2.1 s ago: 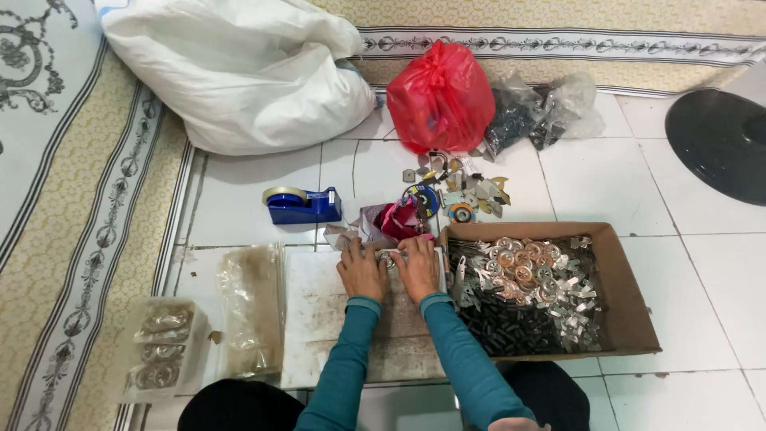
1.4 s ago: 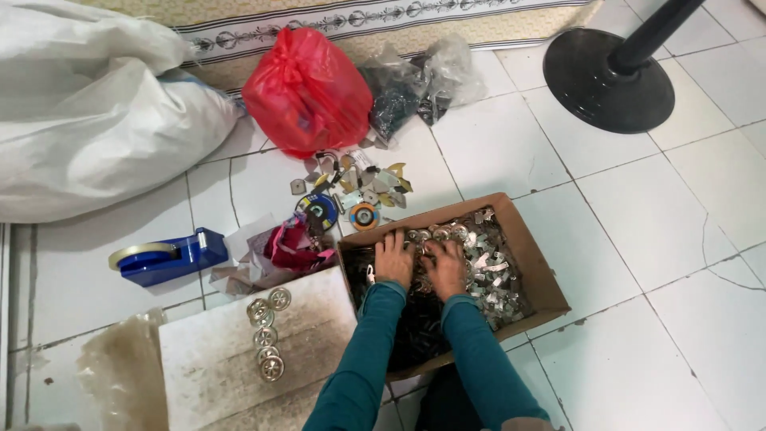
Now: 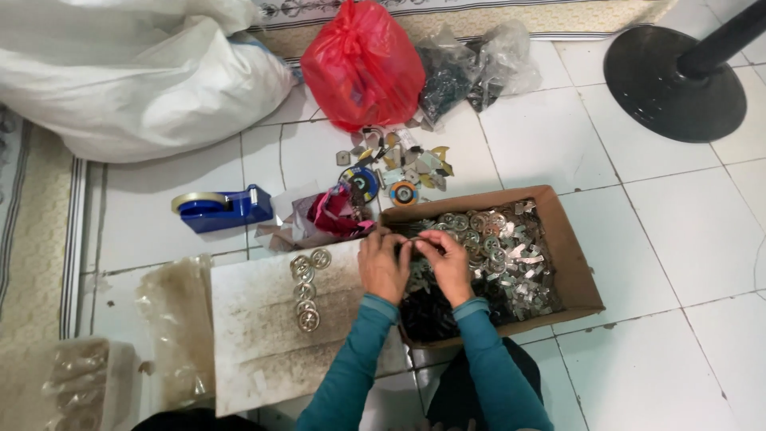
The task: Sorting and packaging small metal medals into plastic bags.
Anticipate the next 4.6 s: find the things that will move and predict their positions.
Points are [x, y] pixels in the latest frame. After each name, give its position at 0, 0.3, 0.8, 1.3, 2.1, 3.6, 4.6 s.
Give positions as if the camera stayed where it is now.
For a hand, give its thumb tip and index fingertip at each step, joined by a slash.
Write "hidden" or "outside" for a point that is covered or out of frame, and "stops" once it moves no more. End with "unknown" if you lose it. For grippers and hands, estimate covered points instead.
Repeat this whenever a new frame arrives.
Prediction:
round copper-tinted medal: hidden hidden hidden hidden hidden [451, 233] [326, 284]
left hand: [410, 244]/[402, 244] [323, 280]/[315, 282] [315, 272]/[303, 266] [436, 245]/[439, 236] [439, 248]/[441, 241] [449, 232]/[445, 230] [316, 291]/[307, 289]
right hand: [416, 244]/[418, 234] [336, 275]/[339, 270] [323, 274]/[336, 266] [451, 242]/[459, 233] [449, 251]/[457, 242] [442, 243]/[455, 223] [325, 294]/[332, 272]

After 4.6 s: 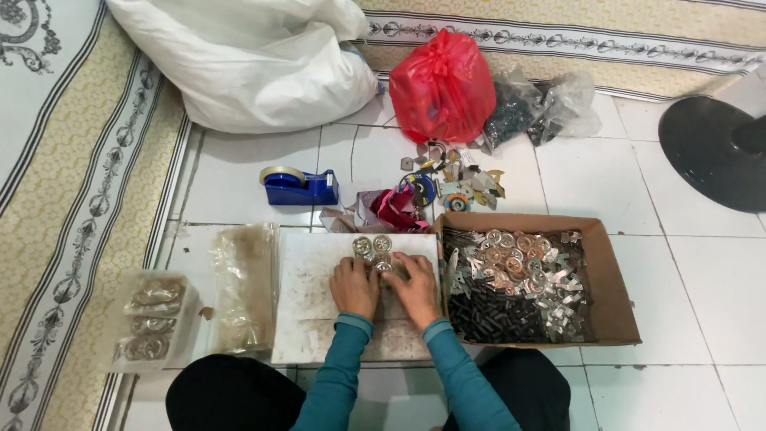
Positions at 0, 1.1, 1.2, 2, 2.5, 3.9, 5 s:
round silver medal: hidden hidden hidden [499, 246] [500, 247] [494, 251] [375, 284]
left hand: [374, 272]/[366, 268] [495, 249]/[491, 244] [498, 250]/[494, 244] [504, 243]/[497, 235] [504, 245]/[497, 237] [493, 246]/[494, 239] [368, 289]/[364, 285]
right hand: [385, 275]/[394, 256] [508, 253]/[510, 252] [508, 252]/[510, 251] [501, 253]/[510, 237] [501, 254]/[509, 237] [501, 248]/[502, 245] [380, 281]/[382, 275]

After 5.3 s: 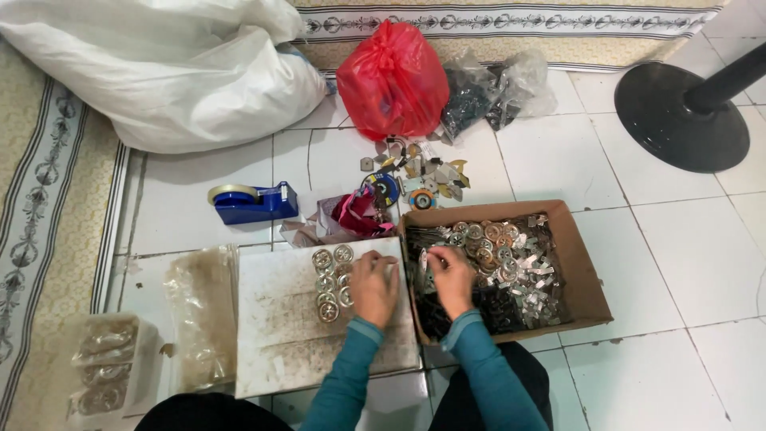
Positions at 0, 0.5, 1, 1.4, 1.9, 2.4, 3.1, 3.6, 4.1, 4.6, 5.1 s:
clear plastic bag: [202, 316] [202, 316] [202, 316] [202, 316] [202, 316] [202, 316] [202, 316] [197, 302] [217, 308] [276, 297] [285, 301]
round silver medal: hidden hidden [472, 248] [386, 293] [350, 310] [346, 306] [348, 313] stops
left hand: [396, 268]/[393, 264] [452, 254]/[451, 250] [468, 249]/[462, 247] [383, 296]/[374, 297] [347, 309]/[338, 311] [283, 328]/[278, 326] [193, 368]/[201, 369] [182, 353]/[186, 354] [204, 300]/[206, 298] [292, 364]/[281, 346] [301, 361]/[298, 355]
right hand: [427, 256]/[431, 252] [461, 257]/[465, 249] [476, 249]/[481, 246] [393, 292]/[397, 286] [354, 304]/[361, 300] [340, 302]/[348, 298] [227, 356]/[220, 350] [204, 378]/[197, 343] [238, 315]/[221, 312] [308, 346]/[303, 346] [318, 359]/[314, 353]

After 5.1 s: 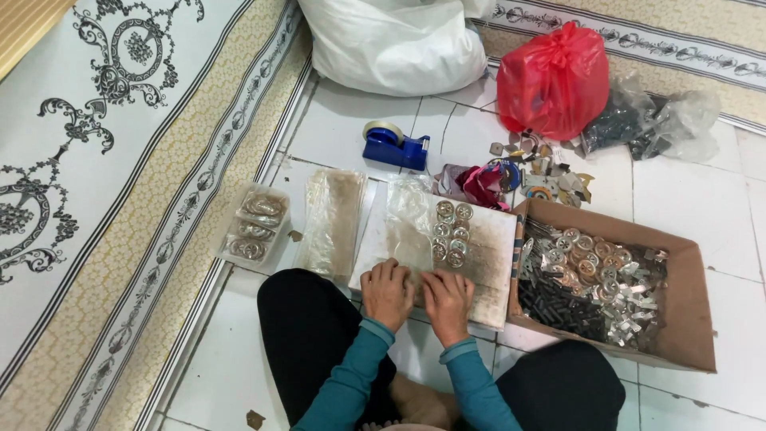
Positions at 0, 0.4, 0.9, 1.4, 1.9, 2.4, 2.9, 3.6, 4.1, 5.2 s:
clear plastic bag: [409, 227] [414, 229] [415, 234] [421, 251] [451, 288] [448, 305] [445, 275] [455, 272] [434, 265] [448, 281]
round silver medal: [438, 253] [438, 253] [438, 253] [438, 253] [438, 253] [438, 253] hidden hidden hidden [479, 276]
round silver medal: [455, 259] [455, 259] [455, 259] [458, 254] [480, 248] [448, 297] hidden hidden hidden hidden
left hand: [406, 280]/[407, 273] [417, 285]/[412, 278] [417, 287]/[415, 284] [409, 276]/[408, 275] [415, 288]/[416, 285] [430, 293]/[431, 290] [426, 266]/[441, 262] [429, 285]/[461, 266] [416, 274]/[436, 259] [435, 285]/[460, 264]
right hand: [426, 281]/[425, 275] [428, 284]/[429, 282] [441, 284]/[433, 275] [454, 259]/[465, 241] [483, 255]/[490, 249] [457, 303]/[458, 295] [460, 271]/[462, 267] [447, 240]/[449, 232] [438, 259]/[447, 248] [464, 287]/[472, 280]

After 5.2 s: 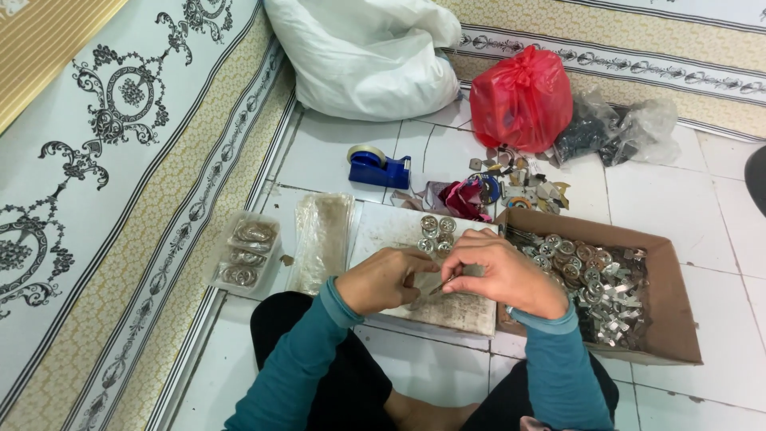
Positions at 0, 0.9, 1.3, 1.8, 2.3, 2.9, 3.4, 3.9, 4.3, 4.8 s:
clear plastic bag: [429, 285] [423, 233] [386, 231] [398, 228] [412, 242] [420, 256] [408, 198] [411, 219] [420, 231] [425, 239]
round silver medal: [430, 223] [430, 223] [430, 223] [430, 223] [430, 223] [430, 223] [430, 223] [437, 213] [443, 205] [450, 196]
round copper-tinted medal: [444, 248] [444, 248] [444, 248] [445, 246] [451, 235] [434, 235] hidden hidden hidden hidden
left hand: [416, 290]/[439, 269] [410, 224]/[432, 204] [389, 213]/[410, 194] [387, 213]/[408, 198] [404, 232]/[427, 220] [414, 246]/[434, 228] [388, 199]/[415, 175] [391, 208]/[421, 189] [400, 233]/[430, 216] [407, 235]/[437, 222]
right hand: [440, 288]/[447, 281] [457, 240]/[457, 226] [454, 241]/[453, 235] [445, 249]/[449, 231] [450, 243]/[459, 235] [447, 242]/[436, 239] [455, 214]/[456, 205] [437, 246]/[433, 236] [437, 245]/[438, 231] [459, 194]/[455, 189]

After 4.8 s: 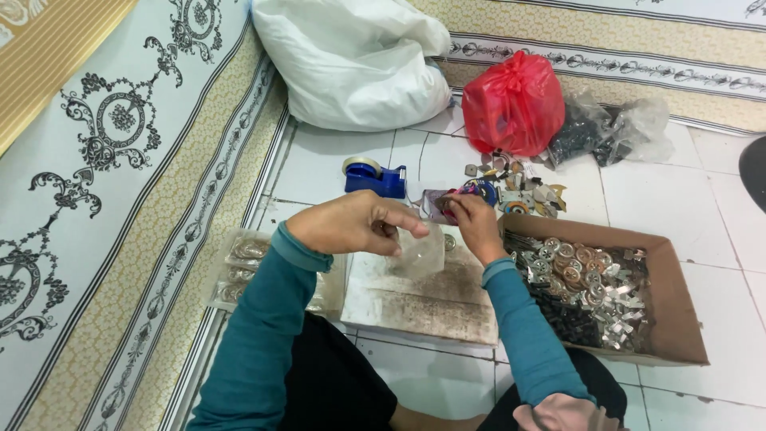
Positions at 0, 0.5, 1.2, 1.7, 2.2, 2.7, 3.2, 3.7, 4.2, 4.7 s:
clear plastic bag: [418, 253] [390, 234] [404, 253] [422, 242] [399, 238] [406, 240] [391, 229] [408, 256] [407, 227] [417, 225]
round silver medal: [448, 242] [431, 232] [435, 227] hidden hidden hidden hidden hidden hidden hidden
round silver medal: [417, 253] [417, 253] [417, 253] [437, 244] [444, 241] [448, 240] [452, 204] [414, 225] hidden hidden
left hand: [399, 250]/[429, 235] [373, 230]/[398, 213] [387, 243]/[411, 225] [399, 234]/[427, 217] [387, 231]/[417, 214] [386, 229]/[417, 211] [379, 215]/[402, 196] [393, 229]/[418, 214] [407, 205]/[417, 177] [417, 268]/[422, 265]
right hand: [452, 202]/[448, 198] [430, 233]/[433, 223] [445, 229]/[449, 217] [459, 203]/[456, 195] [419, 255]/[422, 244] [442, 249]/[450, 236] [448, 208]/[456, 197] [415, 227]/[411, 224] [418, 218]/[417, 216] [422, 208]/[421, 196]

